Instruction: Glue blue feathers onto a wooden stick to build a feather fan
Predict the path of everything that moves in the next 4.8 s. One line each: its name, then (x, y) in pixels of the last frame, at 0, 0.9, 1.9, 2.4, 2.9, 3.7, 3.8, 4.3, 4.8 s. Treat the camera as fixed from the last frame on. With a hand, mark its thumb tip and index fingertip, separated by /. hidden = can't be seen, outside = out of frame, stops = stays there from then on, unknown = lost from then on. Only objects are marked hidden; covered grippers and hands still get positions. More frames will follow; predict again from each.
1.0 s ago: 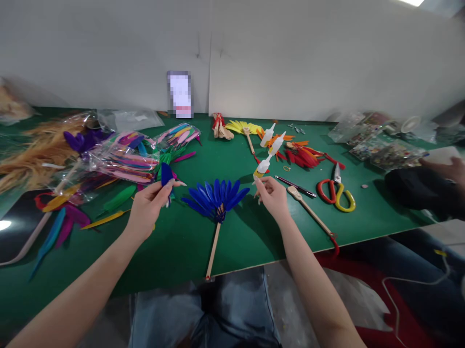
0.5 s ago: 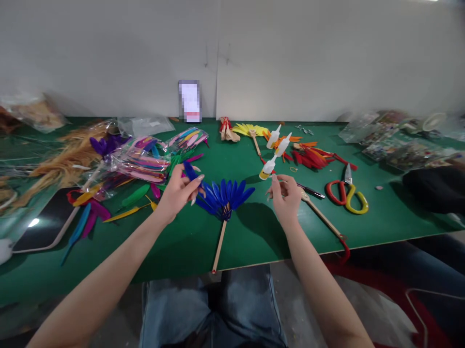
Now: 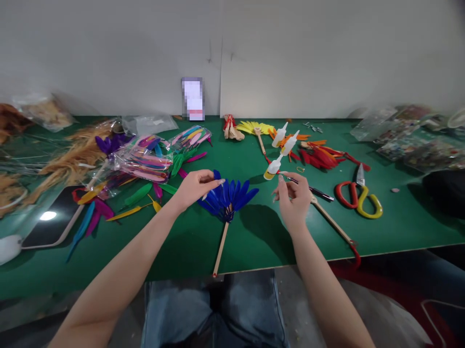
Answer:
blue feather: (217, 181) (217, 185) (217, 188) (215, 189) (218, 191) (219, 188) stops
left hand: (226, 181)/(214, 187) (225, 187)/(217, 186) (227, 191)/(220, 189) (223, 189)/(222, 187) (221, 185)/(222, 180) (219, 175)/(216, 174) (220, 176)/(218, 175) (224, 179)/(221, 178) (226, 186)/(222, 181)
right hand: (279, 181)/(283, 176) (233, 233)/(248, 205) (216, 244)/(233, 204) (215, 245)/(230, 205) (216, 244)/(227, 208) unknown

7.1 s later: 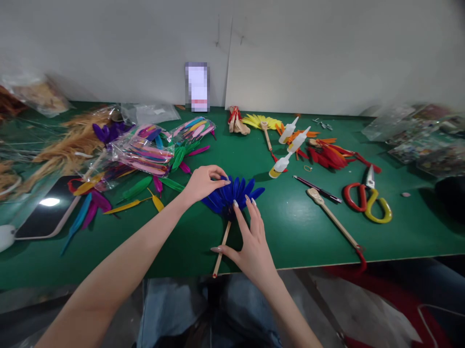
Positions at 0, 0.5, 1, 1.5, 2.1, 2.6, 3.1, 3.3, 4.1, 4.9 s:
blue feather: (226, 189) (226, 188) (222, 186) (227, 186) (232, 181) (226, 167) (214, 169) (209, 165) (203, 163) (201, 162)
white glue bottle with yellow label: (279, 167) (279, 167) (279, 167) (279, 167) (279, 167) (279, 167) (279, 167) (279, 167) (285, 160) (250, 191)
left hand: (230, 182)/(227, 179) (228, 182)/(226, 177) (223, 170)/(222, 170) (228, 177)/(227, 173) (231, 162)/(225, 157) (233, 175)/(242, 174) (215, 159)/(219, 171) (213, 159)/(206, 176) (206, 157)/(204, 154) (201, 159)/(199, 154)

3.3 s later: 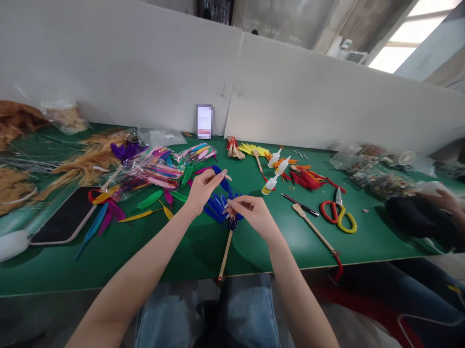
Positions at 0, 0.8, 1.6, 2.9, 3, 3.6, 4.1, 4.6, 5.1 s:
blue feather: (222, 179) (214, 178) (211, 178) (233, 193) (231, 193) hidden hidden hidden hidden
white glue bottle with yellow label: (270, 185) (274, 179) (252, 200) (242, 199) (241, 198) (243, 195) (242, 198) stops
left hand: (226, 174)/(219, 187) (217, 174)/(214, 172) (211, 175)/(210, 172) (240, 212)/(243, 191) (243, 215)/(247, 190) (243, 208)/(251, 186) (247, 208)/(239, 202) (247, 207)/(234, 206) (247, 208)/(234, 207)
right hand: (228, 202)/(227, 208) (267, 182)/(267, 181) (241, 198)/(255, 206) (228, 203)/(247, 208) (228, 202)/(244, 207) (233, 204)/(238, 204) (243, 208)/(246, 208) stops

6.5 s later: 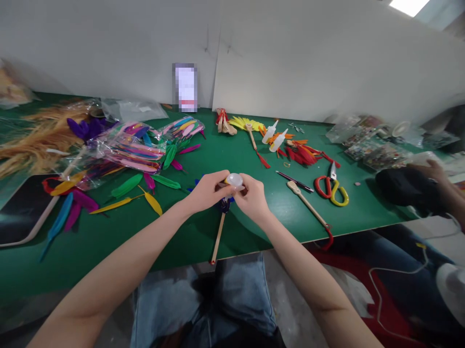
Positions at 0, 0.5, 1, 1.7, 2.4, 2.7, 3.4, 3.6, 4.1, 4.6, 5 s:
blue feather: hidden hidden hidden (206, 159) (205, 162) (207, 166) (199, 160) (188, 158) (158, 152) (160, 151) (172, 156)
white glue bottle with yellow label: (234, 181) (235, 179) (233, 179) (245, 173) (261, 182) (255, 187) (284, 168) (285, 160) (278, 165) (263, 170) (265, 171)
left hand: (236, 187)/(224, 190) (238, 185)/(224, 188) (238, 184)/(225, 187) (220, 159)/(222, 159) (218, 158)/(226, 163) (219, 161)/(226, 168) (211, 155)/(221, 163) (237, 175)/(249, 180) (147, 123)/(163, 136) (153, 117)/(177, 132) (167, 122)/(187, 137)
right hand: (234, 188)/(241, 192) (235, 187)/(239, 190) (234, 186)/(238, 189) (234, 174)/(239, 178) (260, 180)/(253, 186) (266, 178)/(253, 187) (287, 174)/(273, 169) (296, 163)/(273, 159) (269, 171)/(274, 165) (255, 182)/(269, 166) (203, 218)/(203, 199)

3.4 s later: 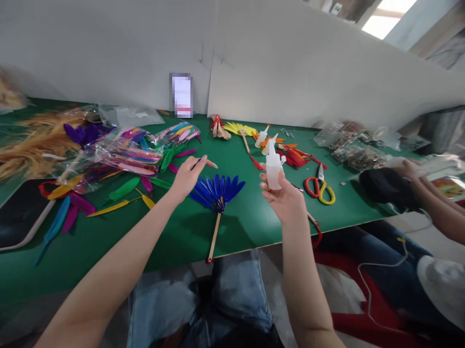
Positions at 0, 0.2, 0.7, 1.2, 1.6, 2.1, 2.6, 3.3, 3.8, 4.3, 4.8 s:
blue feather: (196, 163) (186, 161) (157, 156) (160, 155) (172, 159) (189, 196) (200, 178) (211, 178) (216, 172) (203, 169) (214, 177)
white glue bottle with yellow label: (273, 169) (274, 162) (270, 167) (256, 172) stops
left hand: (208, 158)/(216, 166) (231, 176)/(243, 181) (147, 129)/(163, 141) (154, 123)/(176, 138) (167, 128)/(186, 142) (213, 185)/(214, 212) (209, 159)/(222, 179) (219, 162)/(230, 180) (223, 172)/(228, 180) (212, 165)/(198, 175) (222, 176)/(209, 186)
right hand: (276, 174)/(264, 170) (282, 164)/(264, 161) (262, 173)/(266, 168) (249, 183)/(261, 169) (201, 216)/(201, 199) (272, 197)/(260, 197) (245, 208)/(235, 211) (213, 197)/(223, 197) (222, 196)/(220, 200) (235, 202)/(235, 198) (219, 224)/(228, 196)

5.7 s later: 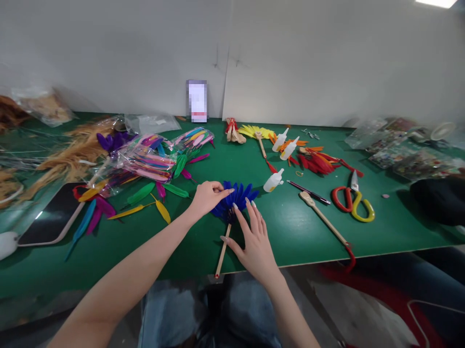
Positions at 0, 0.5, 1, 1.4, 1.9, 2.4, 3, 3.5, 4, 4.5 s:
left hand: (236, 189)/(220, 198) (227, 184)/(221, 190) (225, 181)/(222, 181) (228, 184)/(224, 186) (227, 184)/(224, 186) (226, 183)/(222, 187) (220, 173)/(222, 180) (220, 176)/(220, 182) (224, 183)/(218, 186) (223, 184)/(217, 187)
right hand: (226, 236)/(235, 206) (226, 236)/(232, 209) (230, 226)/(229, 206) (229, 226)/(229, 205) (226, 229)/(233, 211) stops

